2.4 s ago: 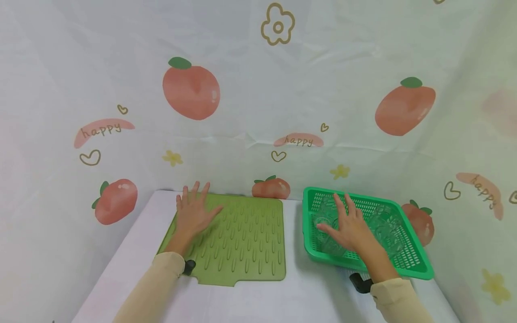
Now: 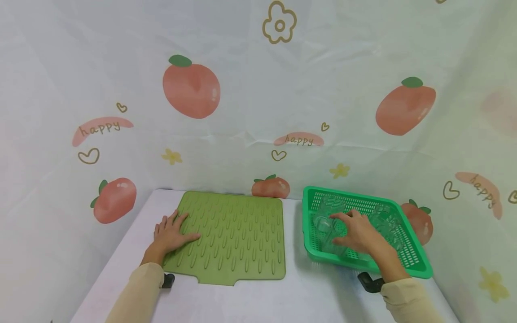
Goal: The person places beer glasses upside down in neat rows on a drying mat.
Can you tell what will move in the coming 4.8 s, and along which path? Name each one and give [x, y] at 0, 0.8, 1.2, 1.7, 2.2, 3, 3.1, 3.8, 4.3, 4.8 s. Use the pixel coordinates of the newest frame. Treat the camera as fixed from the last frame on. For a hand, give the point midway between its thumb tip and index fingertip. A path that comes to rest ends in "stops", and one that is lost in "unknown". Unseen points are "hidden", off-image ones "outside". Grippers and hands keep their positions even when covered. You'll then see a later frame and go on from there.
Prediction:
clear glass beer mug: [336, 236] [338, 224] [334, 214] [323, 209] [307, 201] [274, 196] [271, 196] [247, 199] [238, 200] [227, 201]
right hand: [331, 232] [334, 216] [335, 206] [330, 202] [322, 196] [291, 195] [287, 195] [262, 198] [251, 200] [240, 199]

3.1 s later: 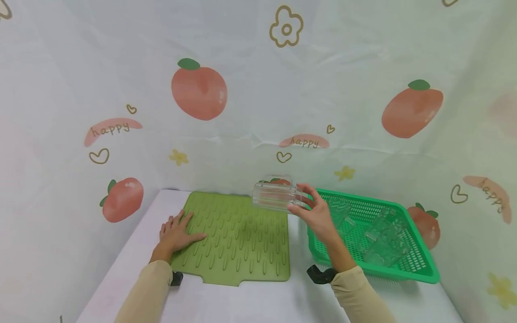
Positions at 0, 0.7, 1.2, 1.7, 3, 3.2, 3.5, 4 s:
clear glass beer mug: [276, 196] [253, 200] [244, 200] [233, 201] [211, 200] stops
right hand: [292, 196] [267, 199] [257, 201] [245, 199] [223, 196] stops

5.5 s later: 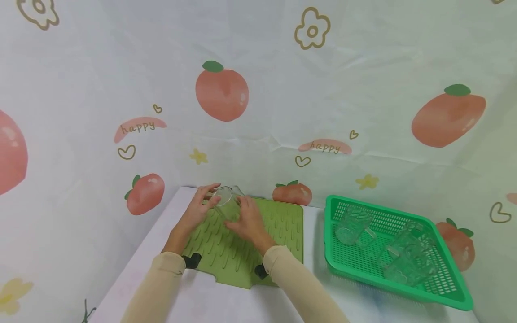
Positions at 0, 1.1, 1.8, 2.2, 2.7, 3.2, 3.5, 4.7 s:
left hand: [217, 192] [202, 233] stops
right hand: [227, 211] [229, 206] [223, 205] [221, 205] [222, 204] [225, 206] [227, 208] [253, 207]

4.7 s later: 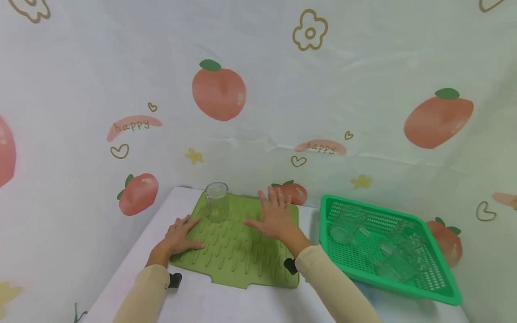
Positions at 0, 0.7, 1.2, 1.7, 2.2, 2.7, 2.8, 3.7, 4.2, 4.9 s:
clear glass beer mug: [347, 224] [347, 224] [347, 224] [347, 224] [347, 224] [346, 227] [345, 227] [350, 217] [352, 207] [340, 198]

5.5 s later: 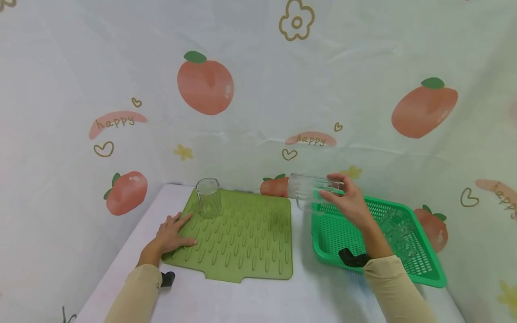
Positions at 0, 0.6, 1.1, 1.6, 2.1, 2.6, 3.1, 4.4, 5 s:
clear glass beer mug: [313, 188] [293, 195] [277, 197] [266, 201] [259, 203] [257, 206] [253, 208] [245, 216] [252, 205]
right hand: [323, 185] [303, 192] [286, 197] [274, 199] [268, 201] [265, 205] [260, 209] [243, 222] [249, 210]

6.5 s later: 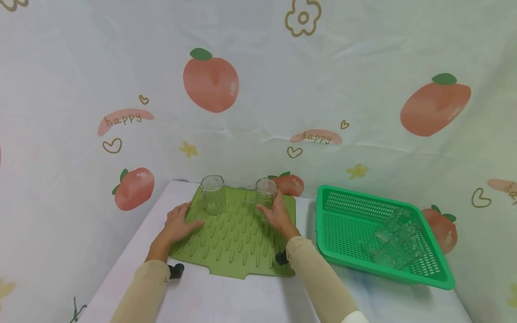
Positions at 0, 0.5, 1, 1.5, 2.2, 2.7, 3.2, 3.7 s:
right hand: [264, 196] [264, 198] [263, 199] [265, 194] [266, 194] [291, 188] [330, 188] [361, 194]

